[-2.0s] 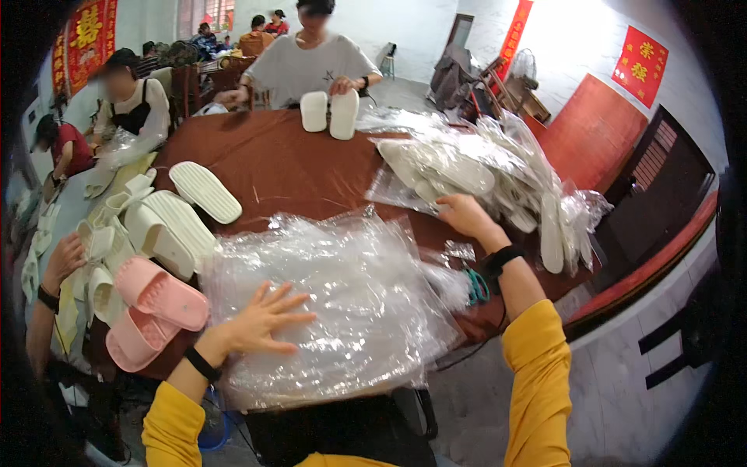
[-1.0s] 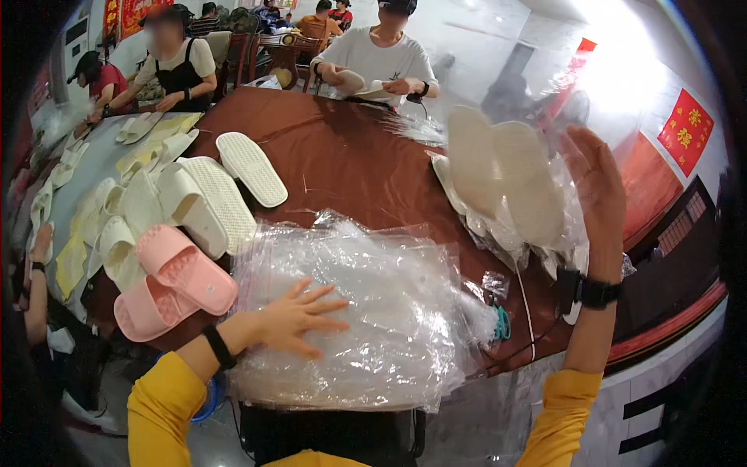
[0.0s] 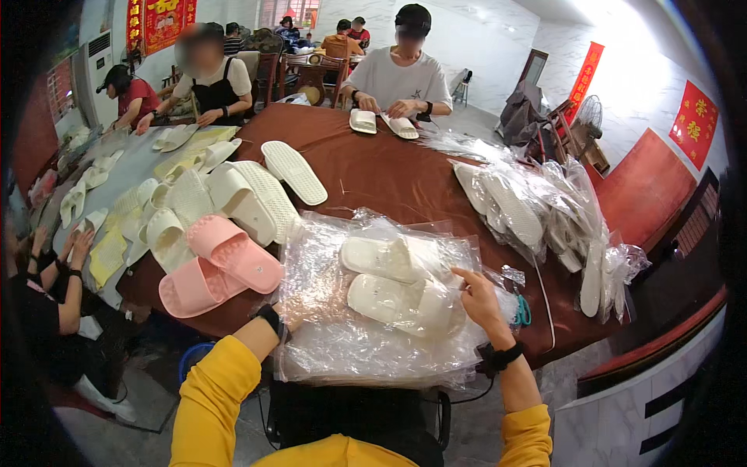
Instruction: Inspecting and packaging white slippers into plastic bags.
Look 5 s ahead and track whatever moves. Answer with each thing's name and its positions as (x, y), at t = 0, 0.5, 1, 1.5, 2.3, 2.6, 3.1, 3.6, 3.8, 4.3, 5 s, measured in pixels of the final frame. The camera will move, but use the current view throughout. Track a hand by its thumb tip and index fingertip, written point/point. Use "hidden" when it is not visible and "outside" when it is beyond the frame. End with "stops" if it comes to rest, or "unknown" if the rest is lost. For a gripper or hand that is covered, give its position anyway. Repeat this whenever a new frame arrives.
pair of white slippers: (399, 283) (390, 284) (390, 284) (390, 284) (379, 293) (309, 288) (225, 255) (362, 297) stops
clear plastic bag: (379, 292) (368, 294) (363, 292) (369, 292) (375, 298) (388, 297) (400, 291) stops
left hand: (335, 303)/(339, 284) (262, 252)/(270, 249) (310, 292)/(315, 289) (337, 278)/(346, 258) (351, 276)/(351, 287) (264, 279)/(268, 278) (158, 274)/(175, 263) (324, 330)/(334, 325) (314, 338)/(315, 336) (376, 325)/(388, 289) (361, 315)/(369, 287)
right hand: (465, 292)/(456, 272) (432, 304)/(439, 277) (434, 297)/(436, 275) unknown

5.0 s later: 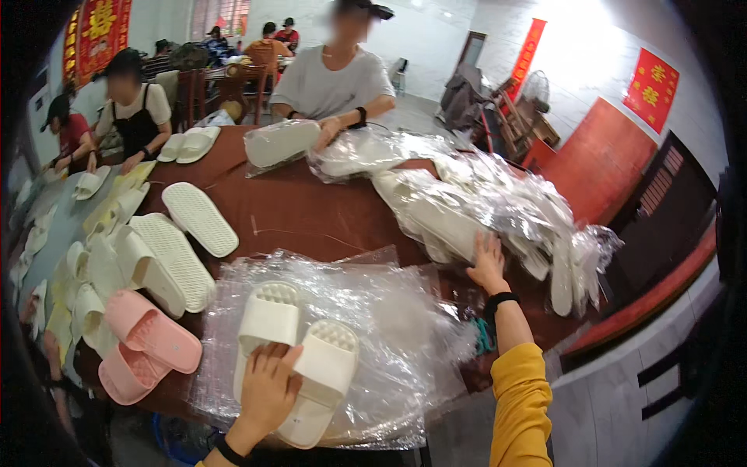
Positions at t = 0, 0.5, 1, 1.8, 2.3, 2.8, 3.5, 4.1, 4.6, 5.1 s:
pair of white slippers: (434, 219) (429, 215) (397, 250) stops
clear plastic bag: (437, 222) (439, 218) (409, 255) stops
teal-handled scissors: (482, 334) (482, 334) (482, 334) (519, 356) (355, 416) (367, 400) (495, 336) stops
thin plastic tie loop: hidden hidden hidden (296, 365) (291, 373) (289, 371) (196, 340) (138, 445) hidden hidden
left hand: (298, 379)/(298, 349) (311, 378)/(305, 344) (302, 372)/(291, 362) (298, 380)/(290, 382) (281, 381)/(277, 382) (279, 378)/(276, 378) (183, 338)/(193, 352) (139, 444)/(146, 452) (154, 434)/(149, 427) (187, 430)/(188, 416)
right hand: (470, 272)/(481, 232) (489, 235)/(496, 221) (514, 250)/(506, 248) (515, 373)/(514, 349) (346, 420)/(339, 422) (353, 412)/(356, 408) (405, 359)/(395, 330) (334, 393)/(303, 365) (472, 362)/(464, 342) (490, 353)/(489, 343)

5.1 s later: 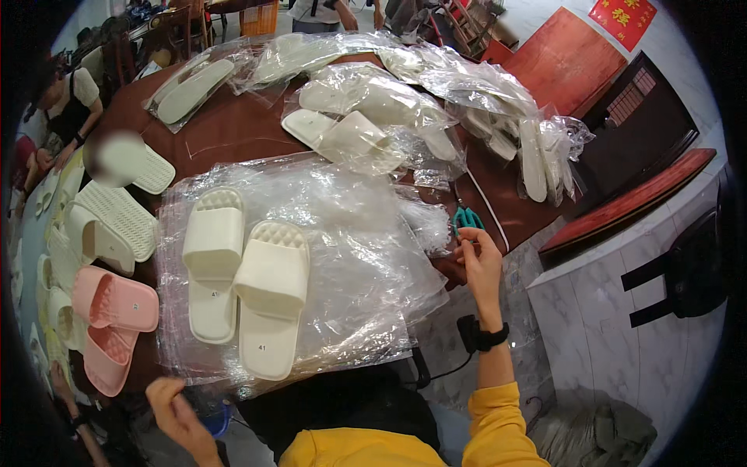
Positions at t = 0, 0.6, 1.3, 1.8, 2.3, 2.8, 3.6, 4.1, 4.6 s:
thin plastic tag fastener: hidden (452, 220) (598, 226) (309, 435) hidden hidden (286, 198) (229, 196) (215, 194)
left hand: (175, 400)/(171, 385) (278, 330)/(260, 292) (275, 272)/(261, 262) (333, 419)/(336, 391) (250, 394)/(245, 392) (231, 327)/(225, 326) (235, 283)/(224, 287) (254, 262)/(233, 243) (260, 263)/(243, 245)
right hand: (465, 241)/(462, 230) (457, 223)/(458, 221) (627, 250)/(625, 234) (348, 448)/(344, 447) (384, 362)/(377, 349) (277, 318)/(281, 271) (298, 203)/(298, 202) (237, 196)/(233, 189) (220, 198)/(222, 189)

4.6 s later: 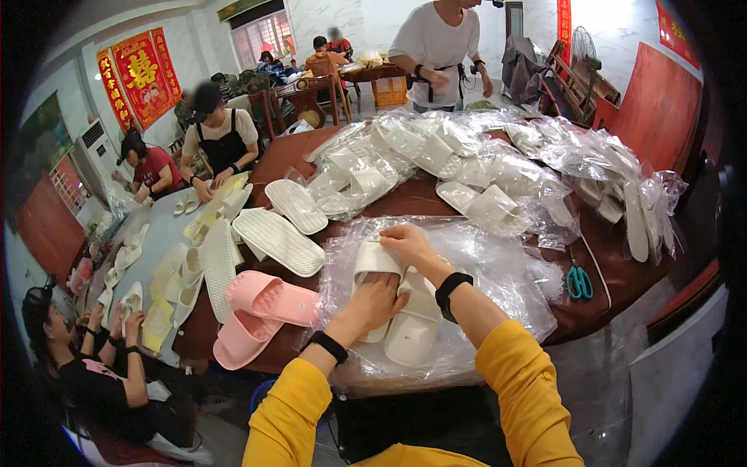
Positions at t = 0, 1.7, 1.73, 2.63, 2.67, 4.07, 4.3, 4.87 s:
pair of white slippers: (399, 298) (395, 319) (395, 319) (395, 319) (395, 319) (386, 294) (284, 232) (251, 244)
thin plastic tag fastener: (377, 237) (396, 251) (397, 251) (399, 253) (399, 253) (353, 220) hidden hidden
left hand: (408, 295)/(395, 280) (392, 262)/(395, 263) (392, 262)/(395, 263) (392, 263)/(396, 262) (392, 262)/(395, 262) (342, 209)/(347, 215) (212, 172)/(216, 170) (389, 349)/(396, 318)
right hand: (382, 240)/(383, 234) (408, 253)/(406, 247) (408, 253)/(406, 248) (406, 256)/(404, 254) (406, 256)/(403, 253) (463, 261)/(463, 249) (460, 261)/(460, 248) (478, 239)/(471, 228)

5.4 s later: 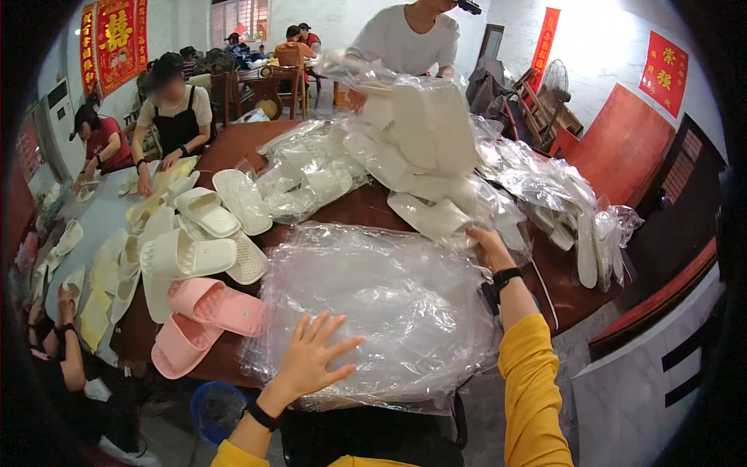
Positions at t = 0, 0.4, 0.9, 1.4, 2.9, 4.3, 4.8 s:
pair of white slippers: (437, 219) (473, 164) (339, 323) (363, 307) (350, 309) (152, 231) (141, 232)
clear plastic bag: (447, 223) (481, 168) (344, 330) (360, 319) (351, 320) (371, 312) (378, 305)
left hand: (353, 368)/(358, 339) (353, 363)/(359, 335) (342, 364)/(343, 338) (276, 312)/(275, 301) (275, 293)/(262, 275) (114, 261)/(113, 250) (351, 333)/(368, 301)
right hand: (466, 226)/(467, 223) (523, 168)/(518, 152) (437, 326)/(434, 297) (448, 323)/(456, 289) (425, 304)/(431, 266) (396, 322)/(414, 277) (390, 327)/(400, 284)

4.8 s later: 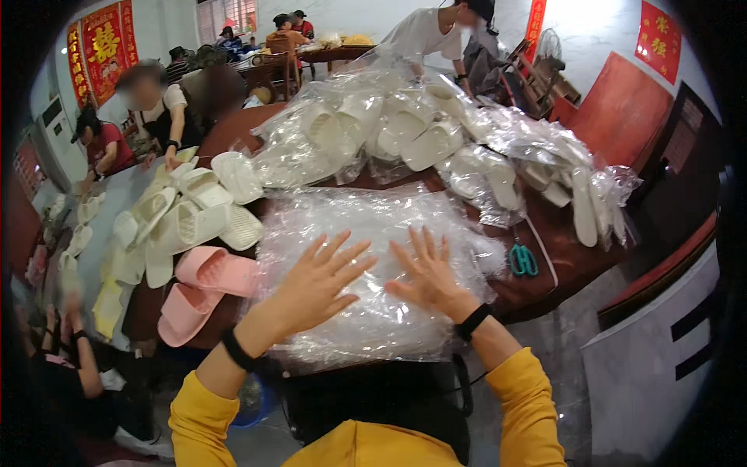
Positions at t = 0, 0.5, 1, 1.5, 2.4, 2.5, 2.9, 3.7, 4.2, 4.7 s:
bagged pair of white slippers: (482, 179) (482, 179) (482, 179) (482, 179) (482, 179) (482, 179) (474, 159) (479, 178) (380, 268) (379, 268)
left hand: (347, 287)/(361, 254) (329, 295)/(333, 269) (361, 344)/(367, 307) (348, 330)/(367, 302) (351, 334)/(361, 292) (349, 318)/(363, 279) (357, 331)/(374, 296) (376, 304)/(381, 267) (370, 296)/(373, 260) (277, 256)/(292, 256)
right hand: (390, 286)/(398, 243) (401, 331)/(398, 268) (432, 343)/(410, 307) (451, 322)/(441, 309) (480, 199)/(481, 172) (464, 202)/(458, 164) (487, 179)/(488, 175) (463, 85)/(464, 63) (427, 217)/(418, 208) (437, 231)/(447, 233)

